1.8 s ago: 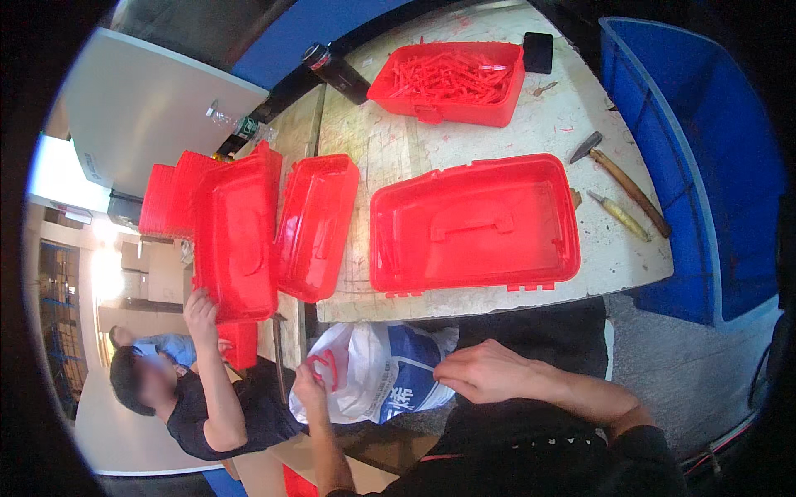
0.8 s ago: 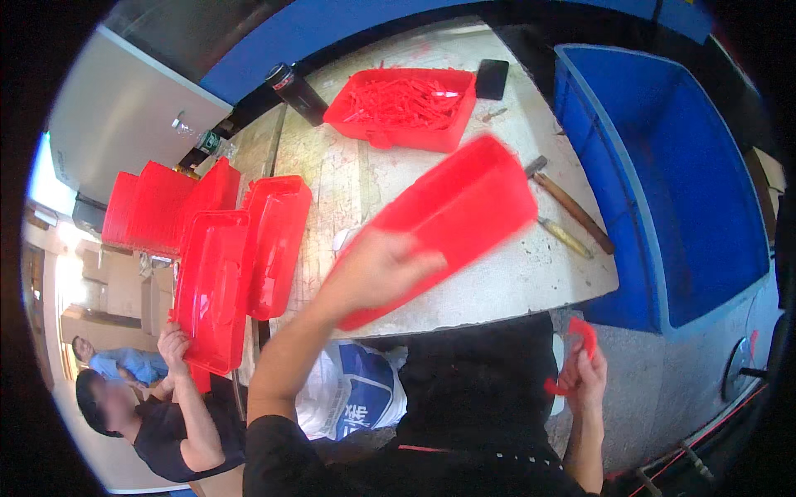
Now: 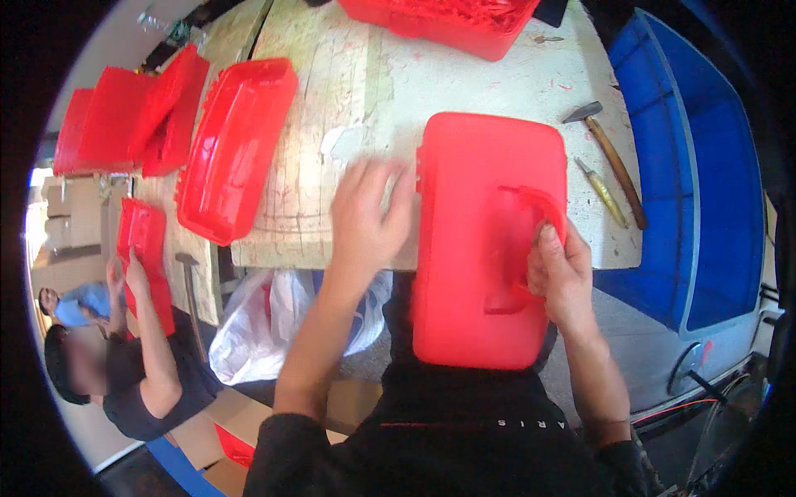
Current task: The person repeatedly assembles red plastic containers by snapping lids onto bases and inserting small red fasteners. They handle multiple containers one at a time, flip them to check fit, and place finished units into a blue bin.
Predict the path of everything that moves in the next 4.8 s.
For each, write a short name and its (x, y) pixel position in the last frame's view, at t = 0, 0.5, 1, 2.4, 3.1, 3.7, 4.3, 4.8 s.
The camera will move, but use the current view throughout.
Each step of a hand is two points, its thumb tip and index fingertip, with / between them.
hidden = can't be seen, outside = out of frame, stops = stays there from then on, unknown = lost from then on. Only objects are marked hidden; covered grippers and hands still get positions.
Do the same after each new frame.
red plastic toolbox lid: (485, 242) (503, 254) (503, 255) (427, 238) (468, 256) (454, 273) (469, 334) (472, 338)
red plastic handle: (547, 242) (547, 261) (540, 256) (562, 264) (554, 289) (520, 304) (539, 313) (524, 308)
left hand: (410, 175)/(406, 168) (516, 140)/(492, 135) (511, 140)/(486, 135) (359, 202)/(386, 193) (425, 276)/(449, 261) (476, 95)/(516, 121) (557, 243)/(541, 282) (569, 298)/(538, 313)
right hand: (541, 228)/(531, 235) (550, 249)/(543, 263) (545, 234)/(539, 249) (558, 265)/(544, 263) (549, 290)/(536, 286) (540, 317)/(516, 329) (533, 348)/(526, 349) (528, 330)/(521, 337)

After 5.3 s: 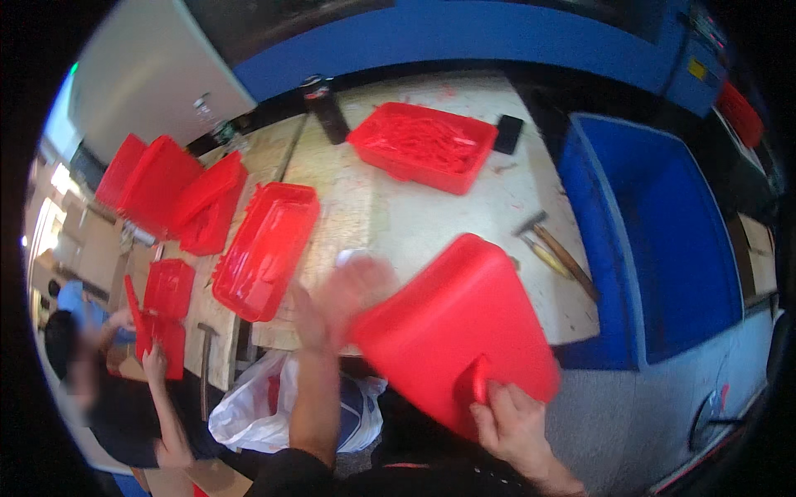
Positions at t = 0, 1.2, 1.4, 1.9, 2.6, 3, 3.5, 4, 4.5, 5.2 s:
red plastic toolbox lid: (458, 335) (411, 320) (419, 326) (413, 321) (416, 320) (416, 321) (410, 328) (248, 191) (259, 248) (256, 252)
red plastic handle: (480, 383) (391, 341) (396, 336) (431, 342) (447, 350) (448, 352) (429, 354) hidden hidden hidden
yellow-handled knife: (545, 256) (505, 343) (488, 341) (494, 330) (462, 345) (460, 356) (470, 377) (471, 289) (486, 295) (486, 295)
left hand: (324, 276)/(382, 266) (383, 283)/(372, 259) (386, 280)/(378, 259) (370, 272)/(383, 264) (360, 284)/(374, 271) (355, 291)/(368, 273) (349, 318)/(362, 304) (279, 268)/(269, 257) (285, 246)/(269, 248) (296, 281)/(296, 276)
right hand: (470, 406)/(486, 393) (505, 347)/(506, 342) (491, 347)/(492, 344) (497, 337)/(491, 331) (464, 348)/(470, 350) (463, 359)/(470, 364) (462, 382)/(472, 378) (479, 303)/(486, 271) (507, 330)/(516, 290) (614, 288)/(609, 266)

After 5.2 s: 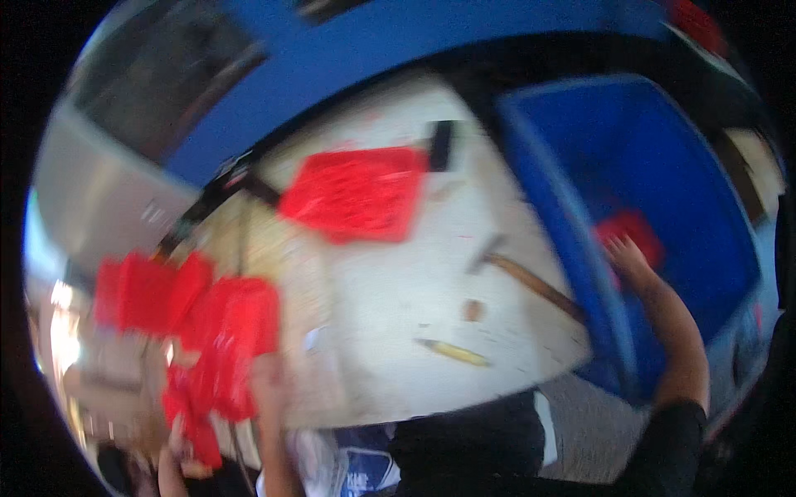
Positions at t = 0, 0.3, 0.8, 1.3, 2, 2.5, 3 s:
yellow-handled knife: (455, 353) (455, 353) (455, 353) hidden hidden (503, 310) (505, 318)
red plastic toolbox lid: (629, 241) (649, 235) (656, 144) (428, 345) (394, 362) stops
left hand: (280, 368)/(278, 364) (404, 423)/(400, 423) (422, 381)/(422, 376) (283, 385)/(296, 360) (303, 362)/(295, 347) (364, 323)/(362, 312) (361, 326)/(359, 317)
right hand: (613, 269)/(603, 247) (619, 264)/(613, 242) (671, 182)/(687, 138) (503, 357)/(510, 312) (501, 351)/(499, 336) (521, 335)/(525, 308) (380, 211)/(381, 205)

